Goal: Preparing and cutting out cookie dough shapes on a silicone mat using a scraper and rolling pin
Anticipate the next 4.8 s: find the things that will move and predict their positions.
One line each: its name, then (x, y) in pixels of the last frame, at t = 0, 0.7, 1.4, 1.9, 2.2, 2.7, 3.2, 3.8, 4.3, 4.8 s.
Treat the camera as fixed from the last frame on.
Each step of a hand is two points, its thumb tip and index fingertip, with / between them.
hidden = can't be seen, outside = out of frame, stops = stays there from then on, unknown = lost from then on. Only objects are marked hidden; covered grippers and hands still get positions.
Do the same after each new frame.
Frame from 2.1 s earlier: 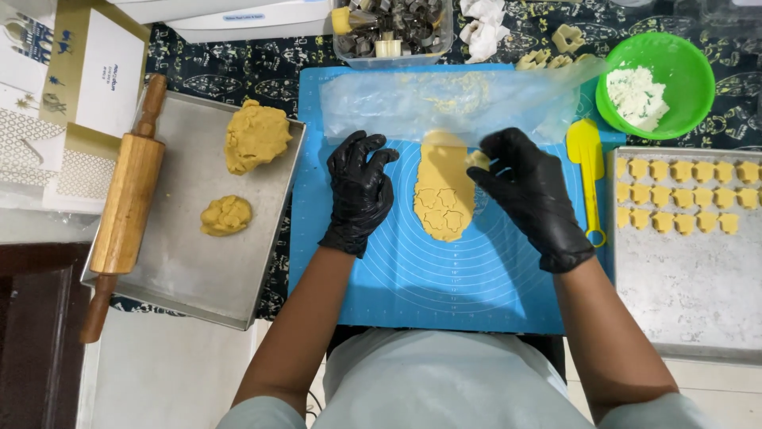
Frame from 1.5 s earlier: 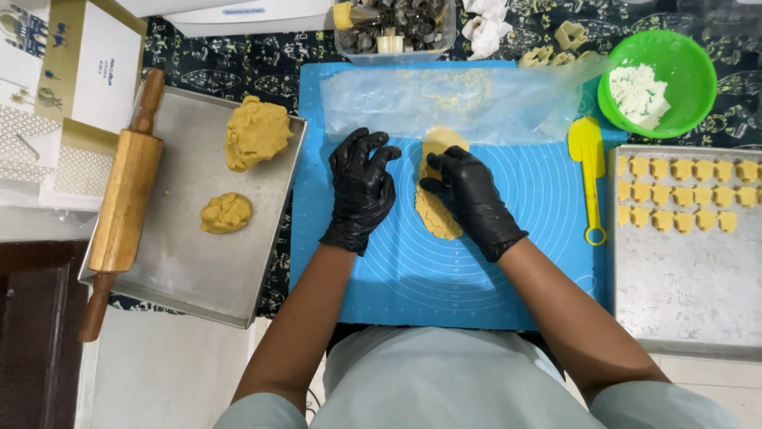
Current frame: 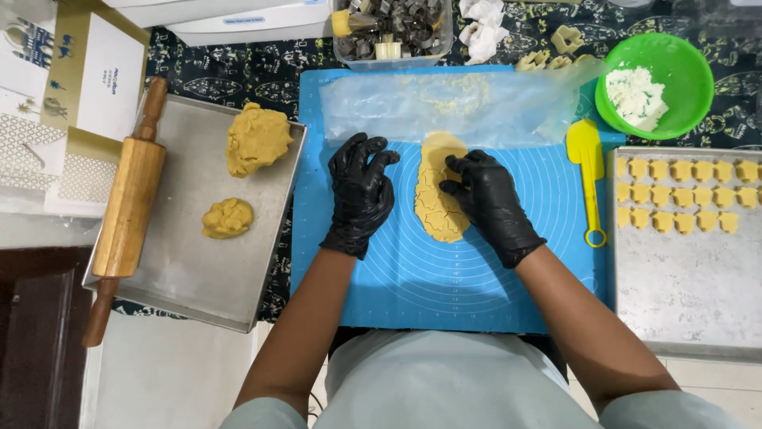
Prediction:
small cookie cutter: (452, 174) (456, 170) (454, 127) (444, 139) (433, 155) (432, 156) (458, 131) (450, 149) (454, 145) (540, 159)
left hand: (376, 173)/(397, 157) (376, 175)/(398, 160) (387, 178)/(399, 141) (392, 161)/(402, 118) (390, 159)/(399, 116) (390, 159)/(399, 117) stops
right hand: (439, 188)/(445, 166) (449, 180)/(452, 174) (454, 133)/(465, 125) (431, 145)/(439, 125) (425, 163)/(429, 143) (423, 166)/(431, 151) (457, 143)/(458, 126) (442, 159)/(448, 138) (447, 158)/(451, 152) (562, 164)/(590, 155)

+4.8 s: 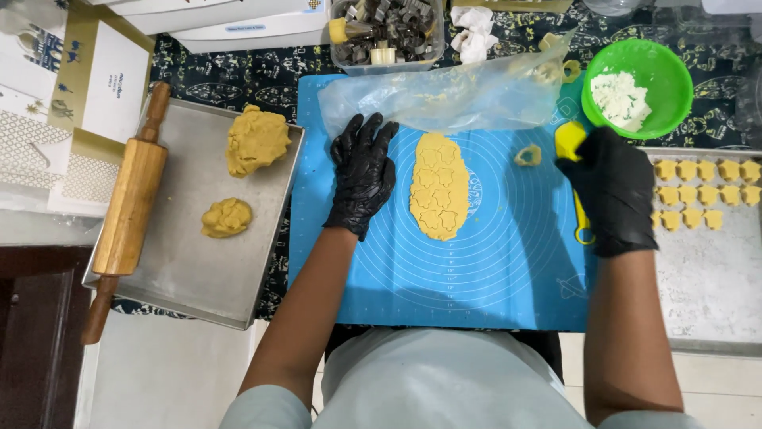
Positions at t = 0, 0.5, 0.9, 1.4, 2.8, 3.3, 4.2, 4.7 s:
yellow plastic spatula scraper: (573, 153) (570, 176) (572, 150) (531, 205) (513, 188) (516, 195) (509, 183) (500, 179)
left hand: (385, 159)/(393, 124) (384, 160)/(399, 131) (382, 163)/(396, 130) (383, 163)/(394, 130) (473, 193)/(467, 153) (468, 182)/(470, 175) (451, 176)/(453, 180) (453, 179)/(454, 190)
right hand: (551, 164)/(577, 154) (558, 202)/(582, 176) (583, 186)/(583, 146) (528, 211)/(536, 192) (507, 206)/(505, 195) (512, 203)/(509, 197) (506, 194)/(498, 193) (490, 190)/(495, 190)

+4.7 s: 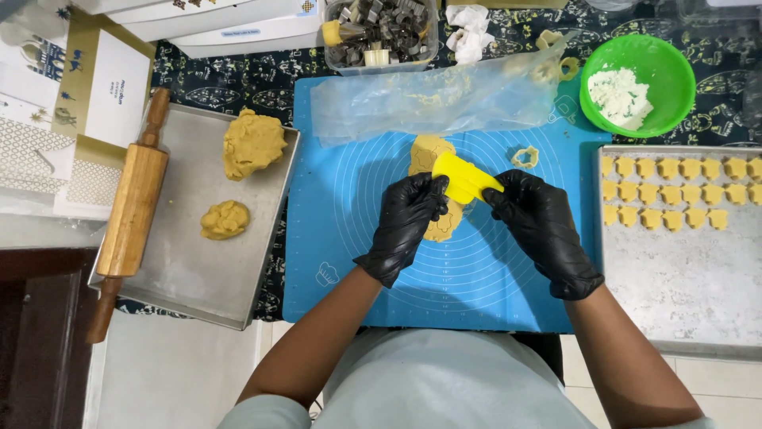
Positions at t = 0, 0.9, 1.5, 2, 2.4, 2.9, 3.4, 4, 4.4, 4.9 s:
yellow plastic spatula scraper: (479, 182) (497, 184) (506, 179) (506, 179) (504, 178) (519, 213) (507, 221) (492, 220) (491, 220) (480, 219)
left hand: (448, 179)/(449, 190) (454, 174)/(458, 164) (441, 169)/(446, 163) (400, 171)/(399, 161) (206, 195)/(202, 192) (219, 220)/(216, 206) (221, 225)/(215, 208) (225, 217)/(210, 204) (225, 219)/(211, 204) (215, 214)/(194, 195)
right hand: (484, 191)/(490, 190) (505, 205)/(478, 203) (515, 200)/(489, 199) (528, 176)/(512, 207) (516, 184)/(498, 199) (522, 215)/(534, 195) (509, 222)/(528, 213) (486, 214)/(507, 197) (485, 220)/(501, 201) (476, 214)/(491, 204)

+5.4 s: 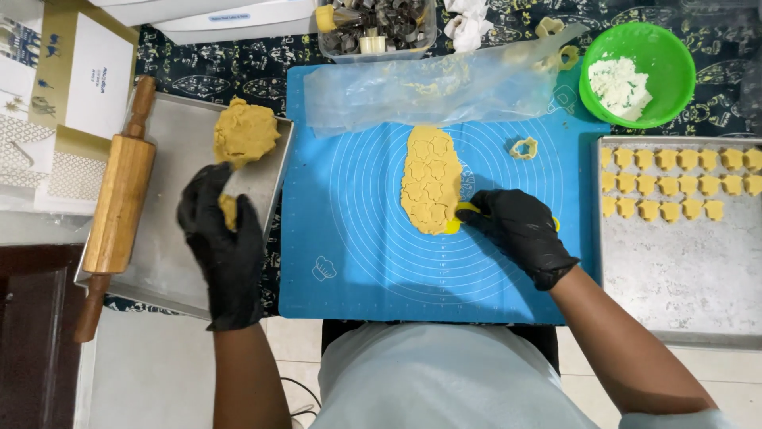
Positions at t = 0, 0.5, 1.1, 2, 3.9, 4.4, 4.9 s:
yellow plastic spatula scraper: (464, 211) (463, 213) (475, 211) (487, 210) (498, 224) stops
cut-out dough cookie: hidden hidden (443, 215) (445, 210) hidden hidden (737, 209)
left hand: (247, 190)/(223, 168) (353, 203)/(358, 177) (401, 209)/(409, 182) (430, 210)/(427, 185) (370, 195)/(373, 173) (377, 195)/(379, 174) (379, 196)/(383, 177)
right hand: (458, 214)/(470, 205) (464, 212)/(470, 209) (476, 213)/(482, 198) (488, 218)/(500, 195) unknown

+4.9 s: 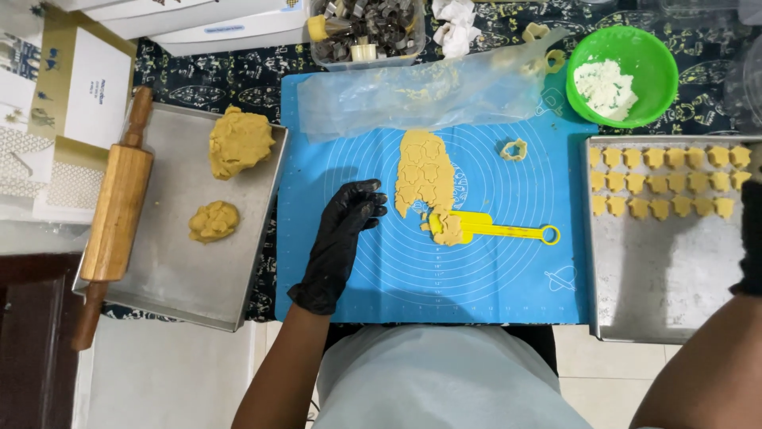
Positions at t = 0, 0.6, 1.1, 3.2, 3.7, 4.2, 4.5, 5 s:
yellow plastic spatula scraper: (489, 228) (480, 229) (484, 229) (484, 229) (484, 229) (484, 229) (479, 231) (460, 234)
cut-out dough cookie: (451, 226) (451, 226) (453, 229) hidden hidden (732, 209) stops
left hand: (372, 202)/(376, 183) (417, 219)/(421, 197) (425, 229)/(430, 208) (407, 219)/(413, 195) (401, 218)/(407, 192) (389, 211)/(396, 190) (394, 206)/(404, 180) (440, 240)/(435, 196)
right hand: (731, 169)/(736, 158) (490, 243)/(492, 203) (443, 247)/(447, 212) unknown

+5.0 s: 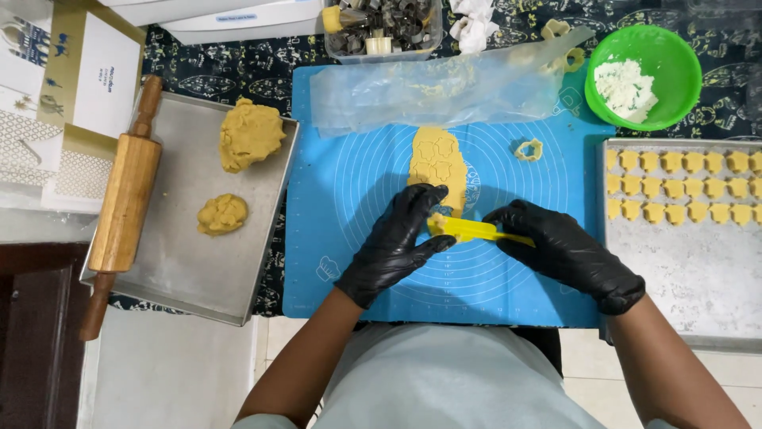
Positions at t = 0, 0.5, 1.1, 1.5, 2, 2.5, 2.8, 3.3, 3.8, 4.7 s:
yellow plastic spatula scraper: (483, 231) (494, 210) (501, 214) (530, 200) (509, 191) (493, 192) (476, 193) (465, 191) (469, 199) (472, 210)
left hand: (454, 236)/(450, 192) (450, 229)/(450, 193) (447, 229)/(452, 196) (413, 209)/(408, 174) (399, 216)/(396, 180) (399, 220)/(394, 180) (400, 221)/(395, 180) (399, 221)/(395, 179) (399, 221)/(394, 180) (392, 202)/(396, 170)
right hand: (488, 241)/(487, 215) (515, 224)/(506, 202) (523, 232)/(513, 204) (530, 205)/(539, 183) (506, 194)/(518, 182) (493, 190)/(505, 180) (475, 195)/(485, 185) (460, 190)/(466, 186) (475, 202)/(485, 189) (488, 210)/(484, 213)

